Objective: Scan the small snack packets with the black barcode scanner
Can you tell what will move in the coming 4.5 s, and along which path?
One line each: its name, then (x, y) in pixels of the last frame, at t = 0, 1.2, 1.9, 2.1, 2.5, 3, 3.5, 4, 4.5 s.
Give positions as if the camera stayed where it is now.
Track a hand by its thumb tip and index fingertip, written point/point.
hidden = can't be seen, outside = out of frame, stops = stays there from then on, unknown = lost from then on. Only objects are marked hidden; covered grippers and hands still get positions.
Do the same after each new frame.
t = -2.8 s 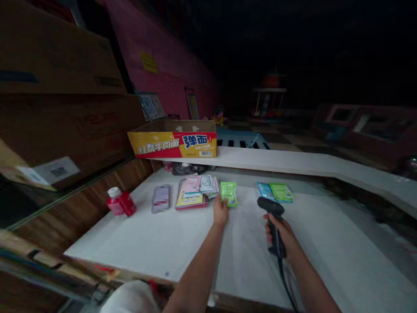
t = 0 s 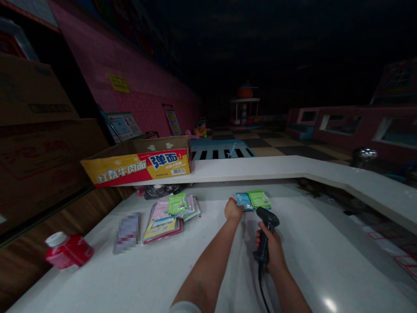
black barcode scanner: (266, 228) (254, 235) (243, 244) (248, 237) (257, 234) (259, 234) (258, 235) (257, 235) (269, 235)
blue snack packet: (244, 201) (214, 210) (214, 210) (214, 210) (217, 214) (171, 203) (166, 211) stops
left hand: (243, 207)/(238, 203) (207, 221)/(211, 223) (208, 221)/(212, 223) (207, 221)/(212, 223) (209, 221)/(212, 225) (163, 215)/(166, 211) (157, 217)/(156, 215) (171, 213)/(172, 206) (236, 215)/(239, 210)
right hand: (259, 221)/(260, 227) (245, 232)/(249, 237) (233, 246)/(240, 251) (239, 235)/(242, 238) (252, 231)/(249, 233) (253, 233)/(251, 234) (253, 233)/(250, 234) (252, 231)/(250, 233) (260, 226)/(264, 234)

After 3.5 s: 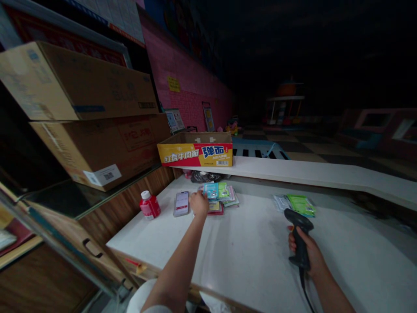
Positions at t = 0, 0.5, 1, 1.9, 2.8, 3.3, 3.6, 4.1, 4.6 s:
black barcode scanner: (299, 231) (298, 230) (312, 233) (324, 234) (307, 230) (291, 232) (294, 238) (302, 230) (306, 231)
green snack packet: (301, 204) (301, 204) (301, 204) (299, 198) (259, 201) (254, 200) (254, 199) (256, 201) (242, 197)
left hand: (204, 194)/(202, 192) (216, 193)/(216, 187) (273, 209)/(276, 205) (301, 202)/(287, 199) (254, 204)/(250, 205) (249, 204)/(247, 206) stops
right hand: (294, 227)/(289, 228) (294, 225)/(289, 228) (304, 222)/(305, 232) (317, 222)/(314, 233) (300, 223)/(299, 230) (282, 229)/(283, 235) (285, 234)/(286, 242) (297, 223)/(292, 228) (303, 227)/(297, 230)

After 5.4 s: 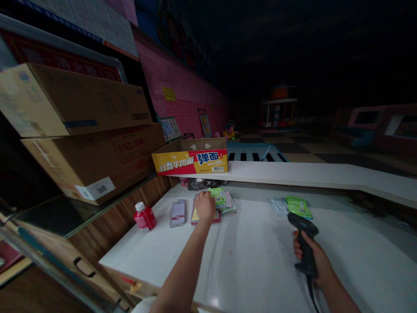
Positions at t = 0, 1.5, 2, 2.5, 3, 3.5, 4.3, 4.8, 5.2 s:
black barcode scanner: (304, 235) (319, 236) (317, 236) (319, 236) (314, 237) (293, 243) (303, 234) stops
green snack packet: (298, 206) (298, 206) (297, 201) (292, 202) (256, 206) (254, 205) (256, 207) (213, 192) (205, 196)
left hand: (212, 198)/(210, 194) (291, 205)/(286, 200) (292, 204)/(283, 198) (286, 208)/(284, 206) (250, 216)/(249, 216) (250, 216)/(250, 216) (253, 217)/(253, 216) (210, 198)/(209, 196) (200, 199)/(199, 199)
right hand: (299, 231)/(296, 234) (312, 226)/(310, 235) (312, 225)/(310, 235) (312, 225)/(310, 235) (304, 230)/(306, 237) (283, 240)/(286, 247) (298, 229)/(293, 233) (298, 232)/(293, 234) (298, 233)/(293, 234)

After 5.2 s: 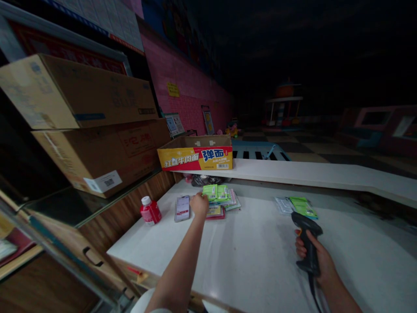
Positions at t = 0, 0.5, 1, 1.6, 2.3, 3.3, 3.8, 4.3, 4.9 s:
black barcode scanner: (308, 236) (308, 236) (310, 233) (316, 234) (312, 234) (294, 248) (308, 235) stops
white snack packet: (284, 205) (284, 205) (284, 205) (284, 201) (265, 211) (266, 214) (266, 214) (246, 198) (219, 190)
left hand: (204, 195)/(203, 195) (212, 198)/(207, 192) (259, 208)/(262, 204) (283, 204)/(277, 204) (254, 209)/(256, 208) (255, 210)/(259, 209) (254, 209)/(258, 209) (242, 203)/(240, 198) (216, 193)/(213, 191)
right hand: (303, 231)/(298, 233) (304, 231)/(298, 233) (305, 226)/(300, 230) (310, 224)/(306, 231) (303, 228)/(303, 232) (284, 251)/(290, 257) (303, 228)/(297, 230) stops

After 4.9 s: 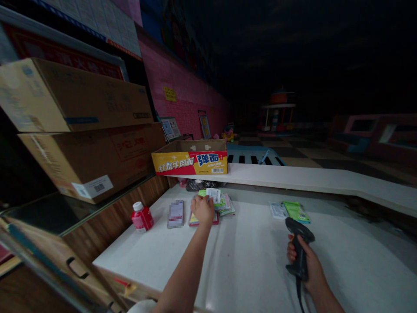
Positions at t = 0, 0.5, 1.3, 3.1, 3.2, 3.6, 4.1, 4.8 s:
black barcode scanner: (300, 241) (300, 241) (311, 243) (285, 248) (285, 250) (286, 248) (291, 234) (296, 236)
green snack packet: (295, 210) (295, 210) (295, 210) (254, 208) (253, 208) (254, 208) (254, 209) (207, 191)
left hand: (210, 199)/(208, 196) (218, 205)/(216, 198) (273, 213)/(276, 210) (251, 214)/(247, 213) (250, 214)/(248, 213) (251, 214)/(247, 213) (252, 214)/(248, 213) (202, 195)/(202, 197)
right hand: (295, 236)/(291, 238) (295, 235)/(292, 238) (302, 231)/(303, 240) (274, 246)/(275, 249) (274, 247)/(277, 254) (276, 242)/(280, 252) (284, 228)/(283, 231) (290, 232)/(286, 233)

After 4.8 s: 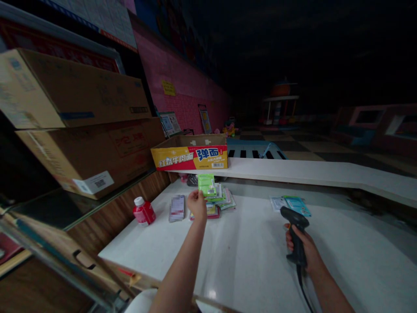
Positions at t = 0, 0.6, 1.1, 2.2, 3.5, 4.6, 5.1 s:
black barcode scanner: (296, 229) (296, 230) (295, 229) (305, 226) (304, 227) (303, 228) (284, 237)
white snack packet: (278, 204) (278, 204) (278, 204) (278, 204) (278, 204) (257, 212) (254, 212)
left hand: (202, 190)/(202, 191) (202, 193)/(200, 194) (211, 197)/(207, 192) (279, 203)/(267, 200) (263, 206)/(260, 204) (248, 210)/(248, 208) (246, 210)/(248, 208)
right hand: (290, 225)/(286, 226) (290, 225)/(286, 226) (291, 225)/(286, 226) (297, 218)/(298, 225) (296, 218)/(297, 225) (294, 221)/(296, 227) (275, 236)/(282, 245)

